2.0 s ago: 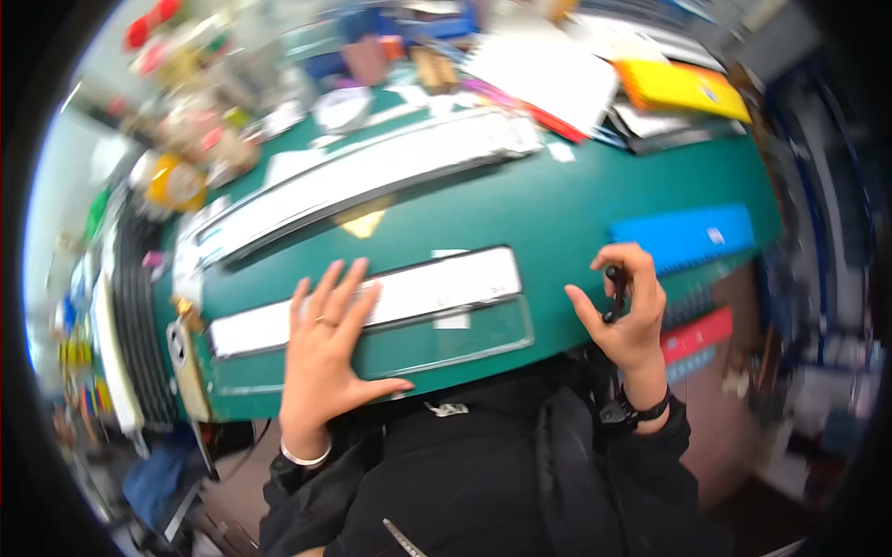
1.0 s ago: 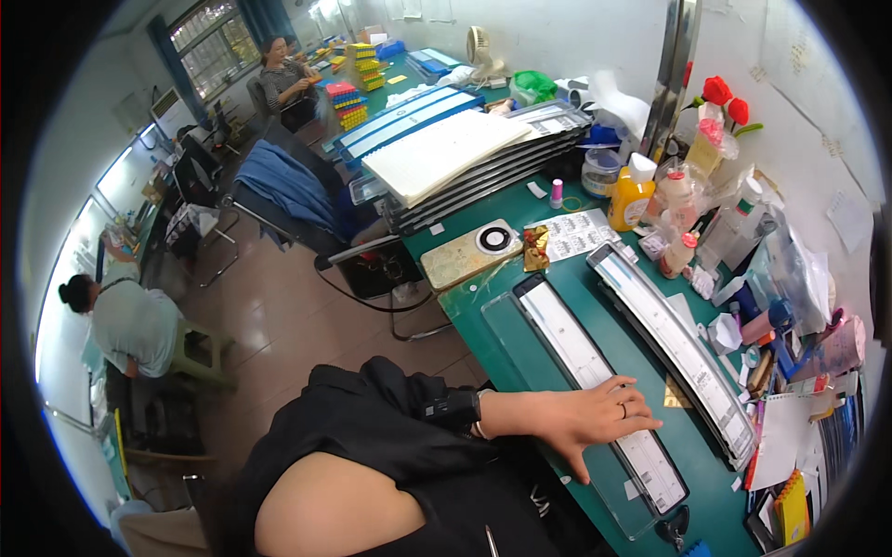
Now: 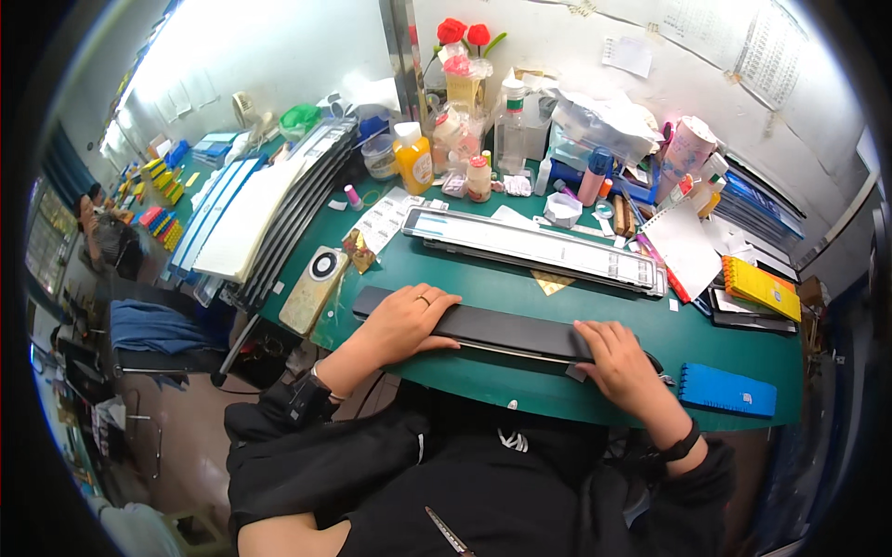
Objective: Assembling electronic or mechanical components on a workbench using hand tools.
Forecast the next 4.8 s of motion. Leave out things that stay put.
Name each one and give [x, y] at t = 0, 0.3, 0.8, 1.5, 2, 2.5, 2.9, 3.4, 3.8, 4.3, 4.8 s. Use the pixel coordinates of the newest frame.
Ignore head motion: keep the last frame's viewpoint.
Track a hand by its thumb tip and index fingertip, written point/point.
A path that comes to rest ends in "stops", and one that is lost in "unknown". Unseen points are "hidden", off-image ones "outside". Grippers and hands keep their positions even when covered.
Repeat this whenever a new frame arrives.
long ruler case with clear lid: [495, 331] [513, 298] stops
long ruler case with clear lid: [538, 245] [538, 245] [538, 245] [538, 245] [538, 245] [538, 245] [529, 250] [534, 290] [518, 349] stops
small pink stamp: [353, 196] [353, 196] [353, 196] [353, 196] [348, 190] [360, 176] [364, 172] [377, 168] [397, 170] [497, 259] [471, 245]
left hand: [457, 342]/[455, 299] [473, 285]/[462, 275] [469, 256]/[465, 214] [454, 212]/[442, 177] [352, 177]/[327, 165] [367, 178]/[356, 169] [369, 171]/[362, 166] [386, 167]/[387, 175] [406, 173]/[410, 176] [484, 271]/[494, 253] [455, 212]/[478, 258]
right hand: [583, 364]/[581, 324] [607, 313]/[603, 298] [631, 242]/[635, 230] [592, 226]/[595, 217] [581, 221]/[579, 200] [580, 231]/[577, 208] [551, 271]/[552, 229] [560, 305]/[562, 259] [544, 371]/[545, 335] [492, 279]/[505, 243] [448, 248]/[456, 230]

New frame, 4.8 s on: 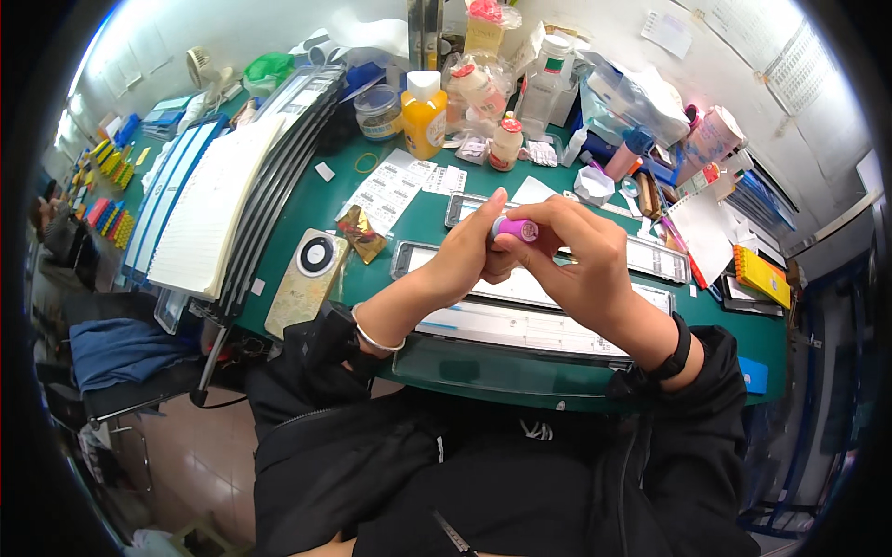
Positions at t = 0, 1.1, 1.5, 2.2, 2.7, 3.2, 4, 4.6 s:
small pink stamp: [516, 230] [525, 186] [494, 236] [504, 255] [437, 302] [435, 302] [435, 301] [508, 202]
small grey stamp cap: hidden [366, 148] [365, 147] [369, 146] [373, 136] [377, 132] [377, 136] [441, 164]
left hand: [495, 188]/[522, 245] [373, 126]/[371, 165] [371, 129]/[367, 162] [371, 131]/[370, 162] [367, 121]/[375, 153] [368, 119]/[378, 150] [371, 121]/[378, 154] [429, 141]/[446, 145]
right hand: [503, 240]/[514, 218] [554, 161]/[521, 183] [511, 193]/[468, 219] [511, 206]/[479, 233] [431, 314]/[432, 299] [430, 314]/[431, 299] [426, 317]/[433, 298] [511, 201]/[513, 189]

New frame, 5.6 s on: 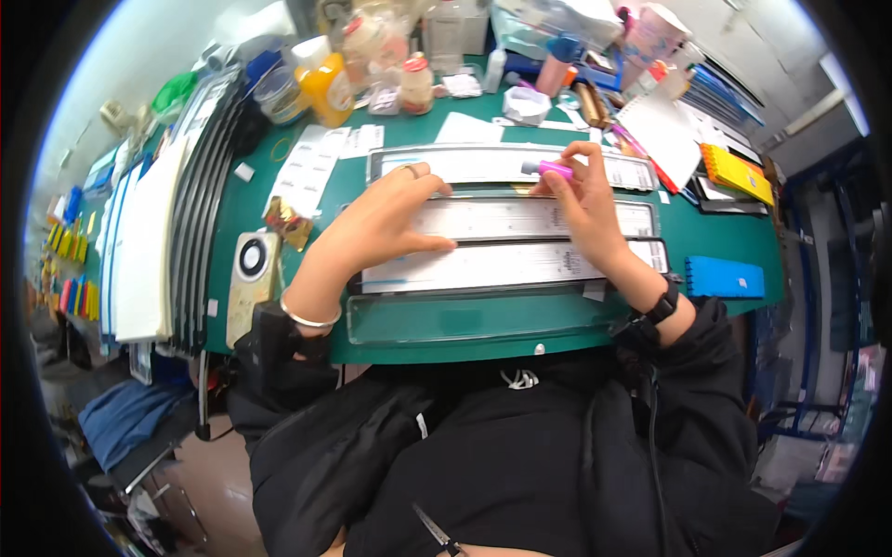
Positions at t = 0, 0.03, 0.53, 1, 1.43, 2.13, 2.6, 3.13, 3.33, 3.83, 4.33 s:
long ruler case with clear lid: [502, 219] [505, 218] [518, 222] [514, 224] [509, 222] [463, 235] [438, 234] [474, 234] [483, 235] [489, 245] [486, 244]
small pink stamp: [549, 170] [547, 170] [547, 162] [550, 157] [558, 153] [412, 173] [442, 166] [519, 179] [530, 174] stops
left hand: [450, 244]/[447, 196] [449, 245]/[447, 197] [447, 247]/[446, 199] [446, 249]/[445, 199] [448, 249]/[450, 200] [344, 160]/[336, 180] [370, 208]/[358, 203] [405, 210]/[392, 208] [409, 209]/[400, 204] [416, 228]/[402, 232] [425, 233]/[417, 230]
right hand: [547, 175]/[561, 157] [547, 175]/[562, 157] [547, 168]/[564, 160] [548, 163]/[563, 158] [557, 159]/[571, 154] [412, 180]/[413, 163] [434, 160]/[444, 162] [518, 172]/[520, 174] [527, 170]/[532, 169] stops

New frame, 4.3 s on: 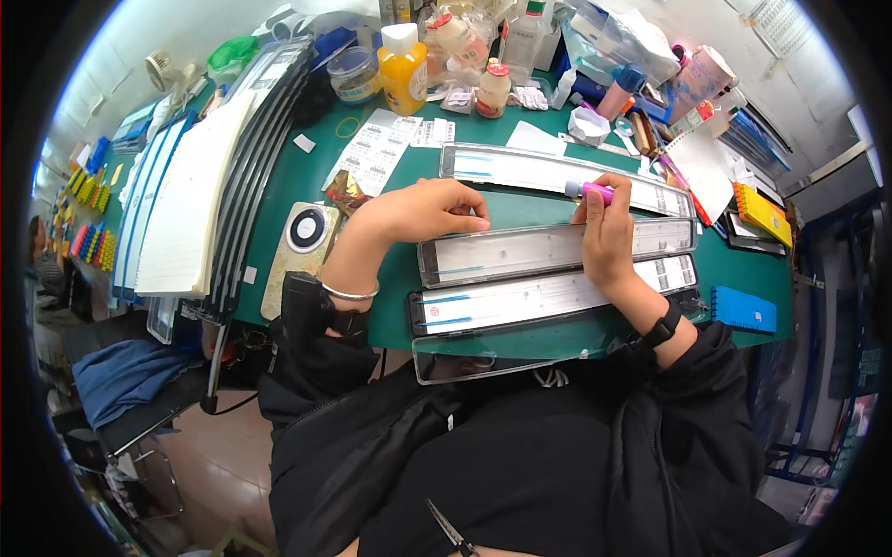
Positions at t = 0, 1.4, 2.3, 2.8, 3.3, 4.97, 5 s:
small pink stamp: [590, 191] [615, 243] [457, 242] [456, 245] [457, 245] [594, 276] [600, 265]
left hand: [488, 231]/[477, 228] [481, 228]/[469, 221] [460, 202]/[450, 193] [459, 203]/[450, 192] [459, 201]/[452, 193] [424, 110]/[416, 126] [424, 110]/[416, 126]
right hand: [591, 189]/[592, 187] [615, 247]/[615, 231] [459, 255]/[455, 234] [456, 259]/[457, 236] [453, 257]/[460, 237] [592, 270]/[589, 266] [598, 261]/[592, 258]

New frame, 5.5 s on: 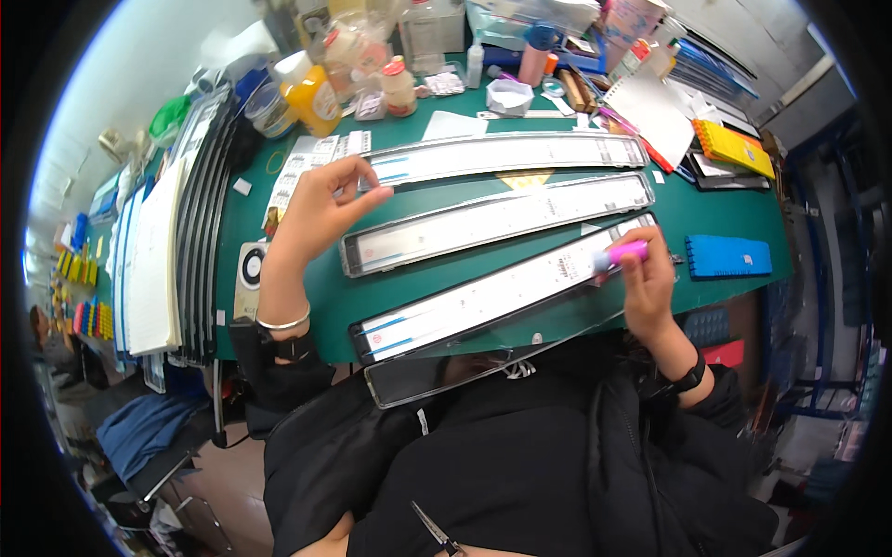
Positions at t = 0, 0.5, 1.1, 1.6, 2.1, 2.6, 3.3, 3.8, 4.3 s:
long ruler case with clear lid: [509, 290] [512, 288] [510, 281] [518, 272] [270, 257] [240, 251] [242, 273] stops
long ruler case with clear lid: [505, 155] [505, 155] [505, 155] [505, 155] [505, 155] [505, 155] [500, 157] [487, 160] [453, 173]
small pink stamp: [620, 255] [683, 241] [732, 229] [712, 232] [735, 238] [690, 188] [557, 112] [565, 117] [426, 127]
left hand: [382, 194]/[366, 192] [415, 406]/[370, 292] [403, 343]/[372, 295] [454, 337]/[422, 294] [275, 368]/[235, 370] [246, 313]/[211, 314] [408, 193]/[386, 152] [413, 198]/[384, 159] [383, 243]/[382, 218]
right hand: [625, 251]/[618, 247] [694, 230]/[679, 235] [742, 234]/[718, 222] [729, 238]/[701, 224] [750, 251]/[725, 228] [712, 186]/[678, 181] [565, 103]/[560, 116] [578, 112]/[571, 119] [426, 135]/[427, 119]

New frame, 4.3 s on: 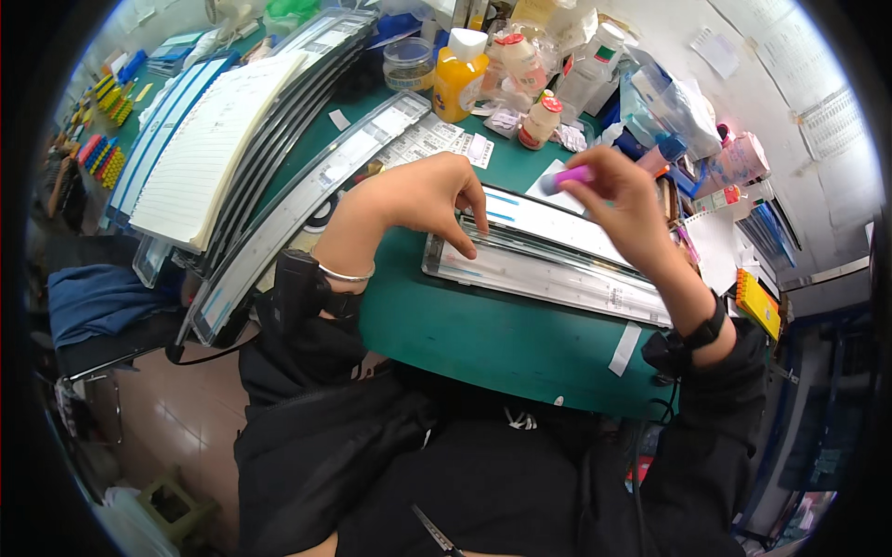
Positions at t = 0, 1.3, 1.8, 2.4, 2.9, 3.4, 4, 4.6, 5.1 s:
long ruler case with clear lid: [571, 231] [598, 237] [598, 239] [609, 235] [609, 235] [609, 235] [609, 239] [601, 249] [608, 247]
small pink stamp: [567, 178] [503, 189] [514, 170] [530, 144] [515, 157] [545, 156] [588, 155] stops
left hand: [470, 255]/[476, 230] [462, 253]/[466, 231] [461, 256]/[463, 233] [443, 91]/[465, 96] [443, 86]/[525, 125] [535, 189]/[507, 117] [483, 279]/[530, 193] [495, 223]/[524, 178] [498, 288]/[527, 226]
right hand: [565, 185]/[571, 172] [495, 199]/[510, 188] unknown

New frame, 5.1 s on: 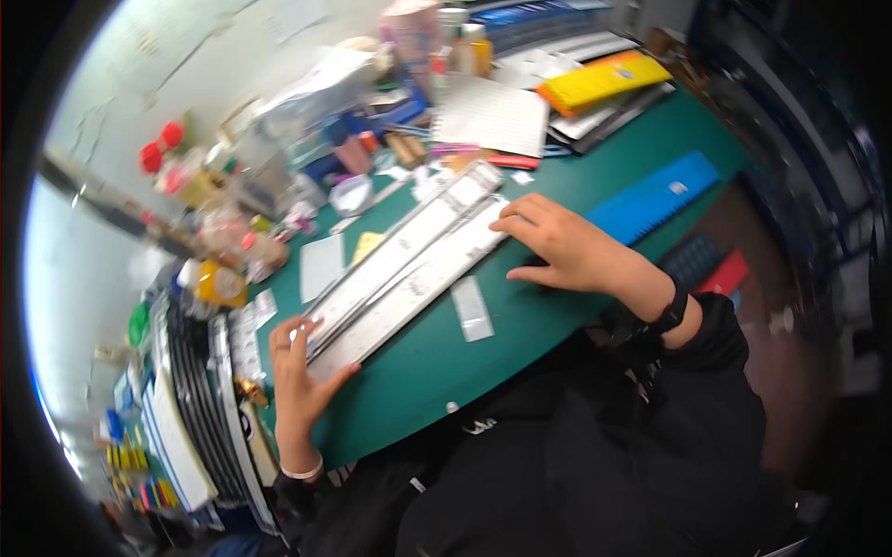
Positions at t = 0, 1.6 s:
long ruler case with clear lid: [411, 292] [431, 324]
left hand: [354, 367]/[316, 321] [405, 401]/[393, 402]
right hand: [517, 273]/[497, 226] [635, 239]/[643, 234]

